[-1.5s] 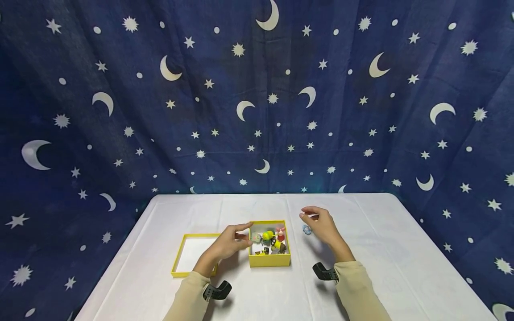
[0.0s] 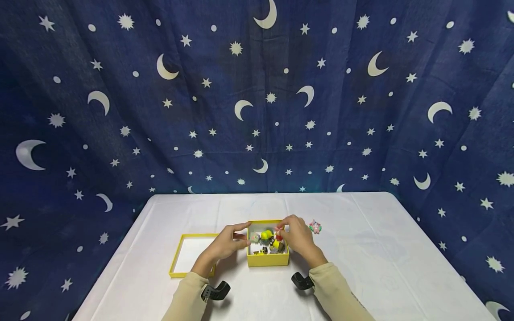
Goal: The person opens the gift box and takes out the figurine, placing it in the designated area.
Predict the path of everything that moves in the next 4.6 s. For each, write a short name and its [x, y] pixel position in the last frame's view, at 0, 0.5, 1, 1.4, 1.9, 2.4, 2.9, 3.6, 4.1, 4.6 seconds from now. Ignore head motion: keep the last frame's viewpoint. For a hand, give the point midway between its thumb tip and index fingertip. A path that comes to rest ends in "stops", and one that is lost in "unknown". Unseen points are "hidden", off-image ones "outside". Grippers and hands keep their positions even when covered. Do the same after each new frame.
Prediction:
pink and red bunny figurine: [279, 235] [279, 236] [279, 226] [275, 236] [275, 236] [276, 231] [276, 226] [288, 218] [287, 211] [291, 208]
right hand: [279, 232] [279, 232] [281, 220] [286, 216] [276, 232] unknown

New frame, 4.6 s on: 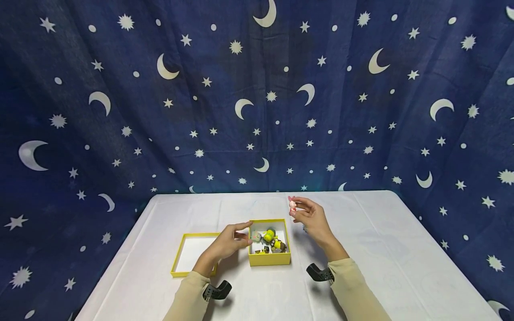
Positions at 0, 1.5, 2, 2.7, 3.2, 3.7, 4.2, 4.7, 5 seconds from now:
pink and red bunny figurine: [292, 207] [333, 211] [331, 220] [331, 223] stops
right hand: [293, 207] [333, 212] [332, 222] [332, 225] [332, 226] [332, 226] [332, 226] [333, 222] [335, 220]

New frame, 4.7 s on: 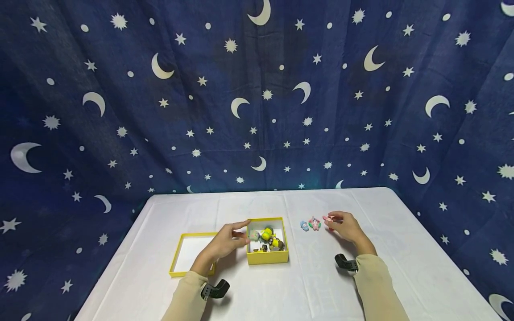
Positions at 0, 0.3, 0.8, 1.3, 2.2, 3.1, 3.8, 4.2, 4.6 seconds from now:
right hand: [330, 220] [332, 218] [327, 212] [318, 207] [283, 219] [268, 231] [266, 235] stops

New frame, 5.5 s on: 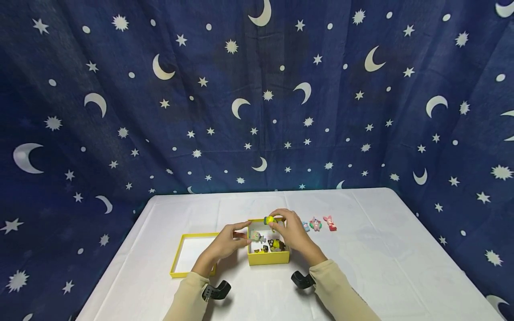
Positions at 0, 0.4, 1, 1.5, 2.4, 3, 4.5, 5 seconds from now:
yellow minion figurine with goggles: [270, 220] [275, 217] [281, 213] [293, 204] [308, 199] [312, 201] [342, 213] [344, 219]
right hand: [270, 222] [277, 213] [284, 206] [293, 202] [306, 198] [313, 201] [345, 211] [348, 219]

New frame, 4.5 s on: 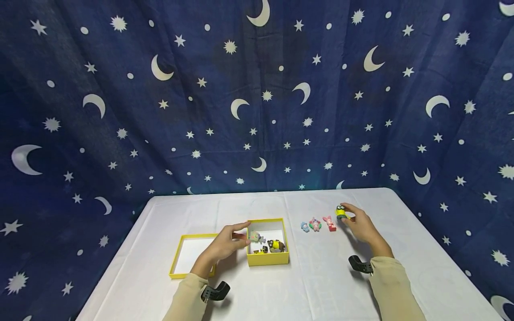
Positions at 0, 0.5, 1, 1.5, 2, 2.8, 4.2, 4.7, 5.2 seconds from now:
right hand: [345, 212] [348, 219] [349, 219] [349, 214] [341, 207] [314, 212] [276, 227] [266, 228] [261, 231]

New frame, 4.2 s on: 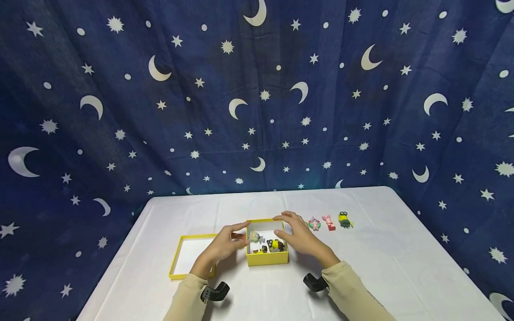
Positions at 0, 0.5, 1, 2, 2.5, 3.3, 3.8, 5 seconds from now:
cream and grey figurine: [255, 237] [255, 237] [255, 237] [255, 237] [256, 236] [256, 231] [261, 220] [296, 200]
right hand: [275, 226] [265, 227] [260, 231] [260, 240] [262, 242] [261, 236] [267, 227] [296, 199]

